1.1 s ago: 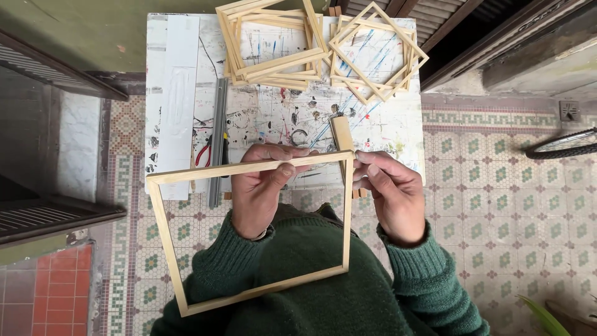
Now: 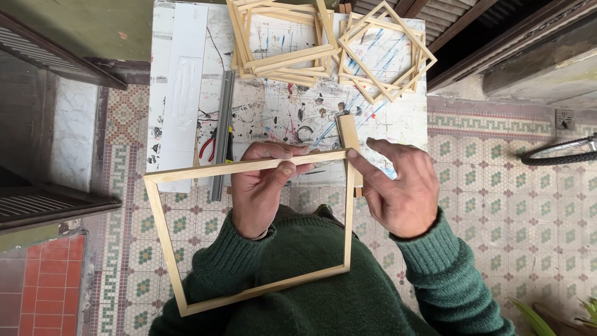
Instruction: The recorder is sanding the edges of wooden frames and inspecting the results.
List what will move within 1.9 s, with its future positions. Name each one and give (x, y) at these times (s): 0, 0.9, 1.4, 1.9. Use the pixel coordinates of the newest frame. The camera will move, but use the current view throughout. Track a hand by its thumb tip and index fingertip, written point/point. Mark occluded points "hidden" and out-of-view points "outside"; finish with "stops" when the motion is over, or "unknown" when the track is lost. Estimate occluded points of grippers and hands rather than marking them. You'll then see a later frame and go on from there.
right hand: (371, 175)/(352, 153) (377, 165)/(372, 139) (370, 141)/(393, 110) (376, 164)/(393, 133)

